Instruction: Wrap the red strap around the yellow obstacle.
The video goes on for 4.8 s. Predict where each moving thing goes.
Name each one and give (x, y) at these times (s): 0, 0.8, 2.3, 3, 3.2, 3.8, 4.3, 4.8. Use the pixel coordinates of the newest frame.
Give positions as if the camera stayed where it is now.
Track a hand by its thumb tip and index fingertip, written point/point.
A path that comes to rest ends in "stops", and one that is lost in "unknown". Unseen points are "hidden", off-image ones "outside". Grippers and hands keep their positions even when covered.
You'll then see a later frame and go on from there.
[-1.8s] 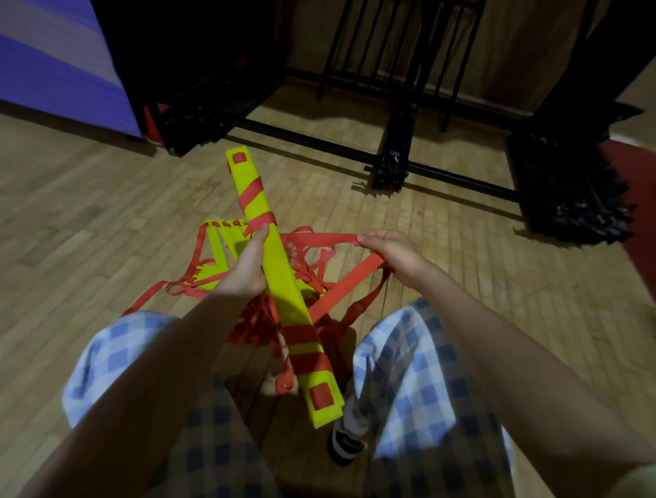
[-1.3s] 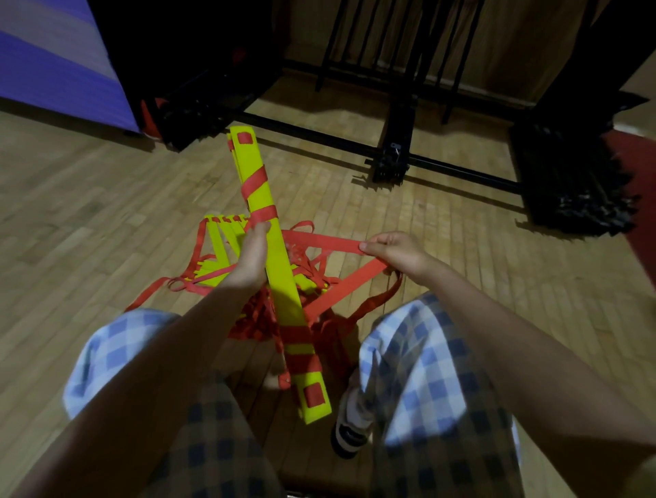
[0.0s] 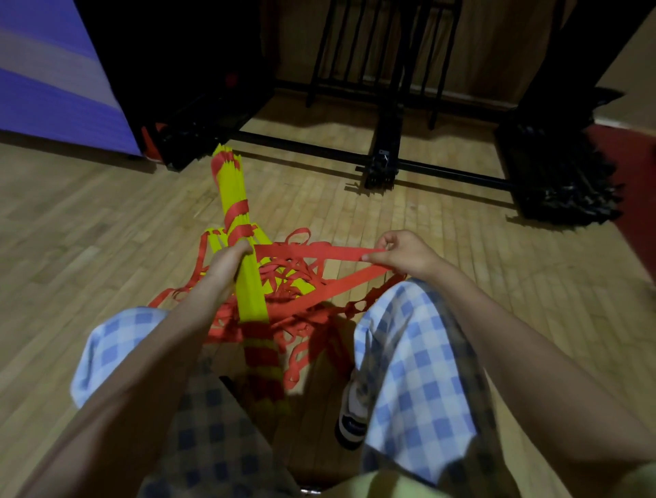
bundle of yellow slats: (248, 282) (263, 278) (278, 282) (279, 277) (284, 280) (282, 268) (284, 285) (269, 266)
red strap: (343, 269) (351, 258) (333, 254) (323, 251) (320, 252) (316, 255) (314, 260) (315, 262)
left hand: (254, 251)/(257, 253) (255, 244)/(253, 248) (274, 248)/(288, 254) (273, 243)/(287, 251) (292, 252)/(294, 254) (277, 238)/(293, 251) (296, 242)/(308, 251) (277, 232)/(277, 239)
right hand: (360, 255)/(374, 257) (369, 223)/(369, 233) (346, 239)/(341, 232) (331, 239)/(327, 234) (328, 242)/(326, 237) (324, 248)/(321, 243) (323, 253)/(319, 245) (332, 264)/(334, 264)

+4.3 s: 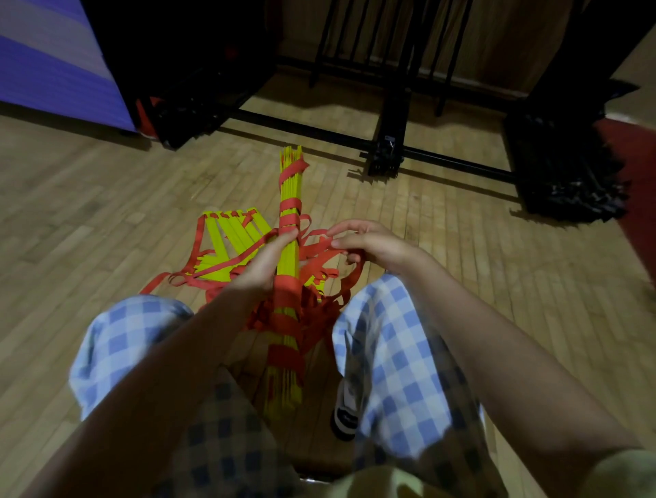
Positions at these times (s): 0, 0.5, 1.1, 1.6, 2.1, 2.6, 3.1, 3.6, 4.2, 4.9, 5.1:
bundle of yellow slats: (287, 277) (271, 257) (263, 262) (274, 253) (271, 257) (276, 264) (283, 253) (293, 273) (305, 276) (285, 280) (268, 273)
red strap: (321, 253) (321, 255) (333, 261) (347, 249) (328, 250) (326, 249) (324, 250) (318, 251) (324, 251) (322, 265) (327, 269)
left hand: (301, 233)/(313, 242) (282, 222)/(280, 228) (276, 223)/(274, 227) (277, 233)/(289, 236) (270, 220)/(283, 232) (267, 218)/(277, 223) (284, 224)/(283, 227) (287, 222)/(292, 230) (293, 227)/(298, 233) (253, 217)/(268, 224) (249, 216)/(260, 222)
right hand: (330, 246)/(326, 238) (339, 258)/(341, 257) (367, 260)/(375, 262) (373, 241)/(379, 247) (347, 235)/(357, 240) (340, 235)/(349, 238) (333, 237)/(341, 240) (323, 242)/(328, 243) (328, 250)/(331, 251) (332, 256)/(337, 265) (346, 262)/(354, 270)

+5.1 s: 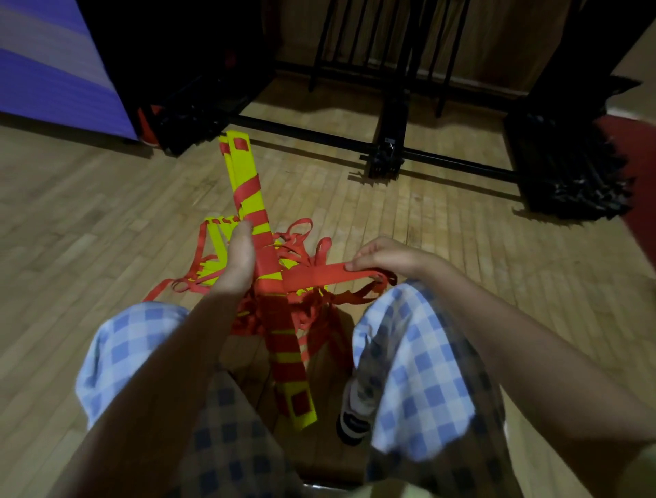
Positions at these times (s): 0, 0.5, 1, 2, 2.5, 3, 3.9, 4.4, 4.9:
bundle of yellow slats: (270, 279) (257, 286) (256, 286) (262, 291) (247, 294) (249, 309) (267, 297) (275, 295) (283, 289)
red strap: (328, 274) (342, 277) (352, 269) (345, 260) (340, 275) (342, 278) (338, 270) (330, 262) (327, 264)
left hand: (249, 222)/(261, 228) (248, 217)/(263, 227) (238, 216)/(257, 240) (259, 228)/(261, 236) (237, 234)/(239, 241) (247, 242)/(252, 252) (267, 226)/(272, 244) (263, 232)/(270, 246) (267, 233)/(268, 239)
right hand: (347, 267)/(355, 275) (381, 282)/(391, 282) (400, 247)/(397, 258) (369, 227)/(366, 237) (370, 254)/(374, 265) (373, 250)/(368, 258) (358, 236)/(369, 245) (351, 230)/(355, 237) (338, 236)/(341, 240)

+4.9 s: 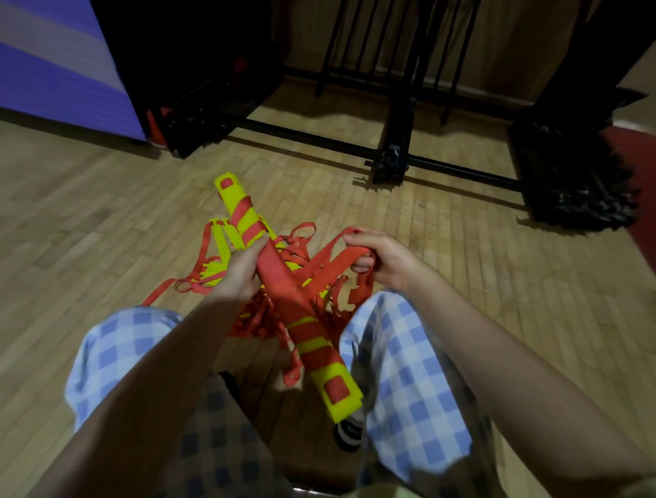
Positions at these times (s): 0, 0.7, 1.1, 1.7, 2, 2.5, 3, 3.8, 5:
bundle of yellow slats: (285, 292) (280, 278) (272, 269) (266, 269) (257, 257) (253, 258) (259, 253) (286, 253) (258, 244)
red strap: (330, 267) (331, 275) (331, 280) (326, 286) (324, 293) (321, 296) (321, 291) (319, 280) (309, 283)
left hand: (271, 235)/(272, 241) (260, 229)/(268, 233) (257, 225)/(257, 229) (249, 220)/(243, 221) (235, 217)/(238, 218) (220, 218)/(236, 220) (243, 210)/(239, 217) (269, 243)/(277, 224) (266, 230)/(262, 233)
right hand: (341, 240)/(344, 244) (333, 260)/(326, 255) (328, 268)/(320, 263) (323, 276)/(324, 276) (321, 283)/(323, 281) (326, 291)/(323, 291) (323, 286)/(323, 288) (294, 250)/(304, 275) (318, 261)/(324, 276)

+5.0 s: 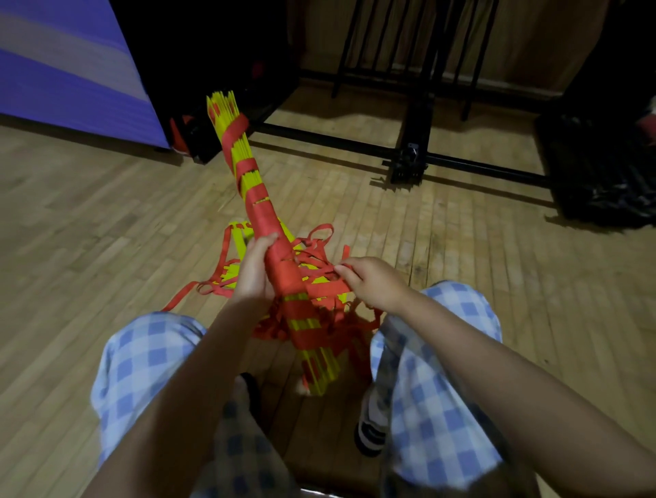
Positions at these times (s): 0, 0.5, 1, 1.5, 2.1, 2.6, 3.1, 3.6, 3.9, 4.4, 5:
bundle of yellow slats: (275, 249) (275, 247) (237, 232) (260, 245) (228, 243) (245, 259) (218, 249) (269, 251) (293, 250) (284, 240) (257, 239)
red strap: (326, 287) (326, 288) (356, 255) (319, 278) (288, 260) (309, 257) (389, 248) (430, 172) (395, 296) (317, 275) (322, 268)
left hand: (282, 235)/(280, 238) (279, 242)/(277, 234) (240, 224)/(237, 221) (259, 227)/(262, 233) (227, 229)/(235, 231) (242, 234)/(251, 244) (212, 222)/(226, 238) (267, 226)/(273, 235) (293, 226)/(301, 240) (282, 220)/(294, 235) (255, 222)/(259, 227)
right hand: (335, 265)/(341, 280) (344, 282)/(348, 277) (418, 245)/(424, 252) (328, 283)/(329, 265) (307, 264)/(316, 280) (337, 255)/(342, 266) (455, 261)/(474, 262) (536, 102)/(537, 113) (441, 241)/(444, 229) (308, 278)/(320, 292) (337, 271)/(337, 277)

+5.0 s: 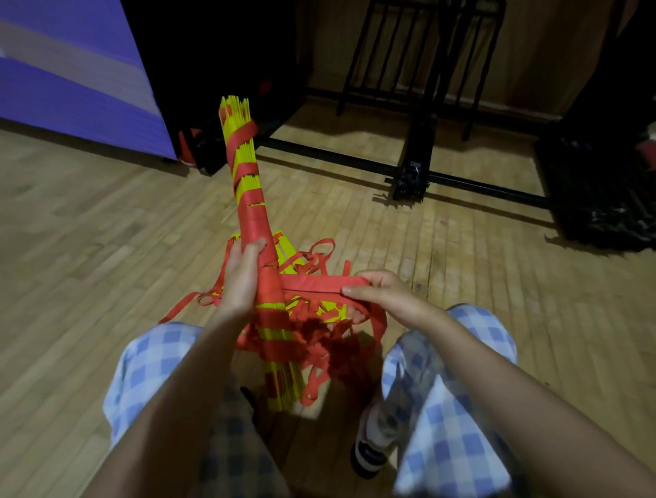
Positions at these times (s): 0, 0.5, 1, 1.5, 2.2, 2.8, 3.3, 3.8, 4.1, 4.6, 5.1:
bundle of yellow slats: (262, 255) (279, 268) (290, 271) (275, 261) (281, 267) (271, 271) (269, 271) (277, 271) (288, 282) (286, 276) (273, 265)
red strap: (326, 285) (339, 299) (339, 307) (335, 308) (330, 325) (326, 331) (336, 330) (333, 326) (335, 338) (338, 342) (332, 366)
left hand: (261, 238)/(265, 243) (285, 248)/(280, 247) (275, 244)/(297, 255) (275, 237)/(283, 246) (263, 234)/(292, 243) (258, 231)/(274, 244) (258, 231)/(262, 242) (269, 236)/(265, 231) (273, 233)/(261, 220) (272, 233)/(284, 239) (254, 230)/(256, 230)
right hand: (341, 289)/(340, 295) (352, 293)/(361, 308) (338, 302)/(346, 318) (329, 307)/(335, 324) (324, 311)/(334, 334) (325, 319)/(337, 344) (330, 329)/(342, 344) (333, 315)/(347, 333) (328, 315)/(333, 332) (327, 318)/(336, 337) (315, 345)/(335, 369)

